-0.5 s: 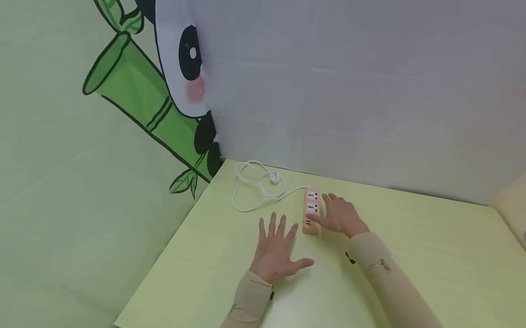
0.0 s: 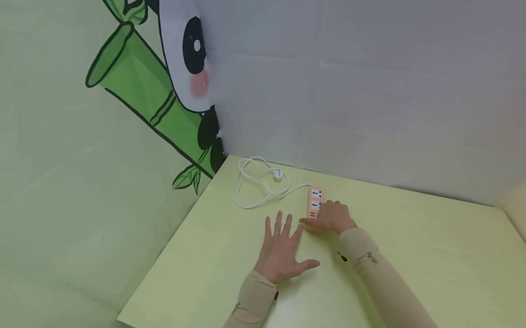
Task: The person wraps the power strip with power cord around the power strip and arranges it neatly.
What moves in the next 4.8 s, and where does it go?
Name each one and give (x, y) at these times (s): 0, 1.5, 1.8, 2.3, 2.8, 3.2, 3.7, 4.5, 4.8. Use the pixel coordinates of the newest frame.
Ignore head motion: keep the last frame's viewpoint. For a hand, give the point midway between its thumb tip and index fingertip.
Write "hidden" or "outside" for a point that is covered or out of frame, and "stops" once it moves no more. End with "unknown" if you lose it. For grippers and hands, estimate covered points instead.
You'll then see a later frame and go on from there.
pink power strip with white cord: (316, 208) (350, 225) (367, 219) (381, 207) (384, 206) (384, 207) (389, 206) (385, 200) (377, 205)
right hand: (304, 221) (355, 235) (368, 228) (380, 218) (383, 218) (383, 218) (388, 218) (384, 211) (377, 215)

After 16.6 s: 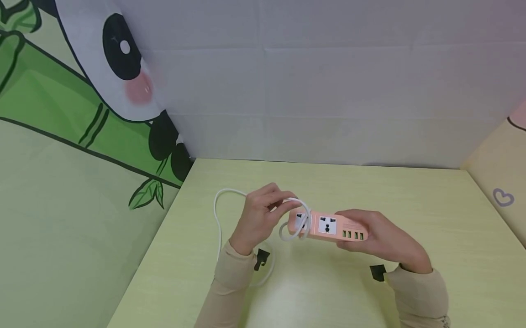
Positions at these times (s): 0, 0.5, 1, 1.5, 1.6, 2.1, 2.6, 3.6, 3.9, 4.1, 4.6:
pink power strip with white cord: (327, 225) (327, 228) (326, 231) (327, 233) (327, 233) (329, 233) (333, 229) (336, 222) (337, 218) (338, 216) (341, 205)
left hand: (291, 204) (288, 200) (285, 203) (286, 207) (287, 207) (290, 211) (290, 210) (287, 213) (286, 217) (283, 219) (288, 225)
right hand: (327, 233) (326, 237) (325, 238) (326, 239) (326, 240) (328, 239) (333, 235) (334, 229) (335, 225) (336, 223) (339, 213)

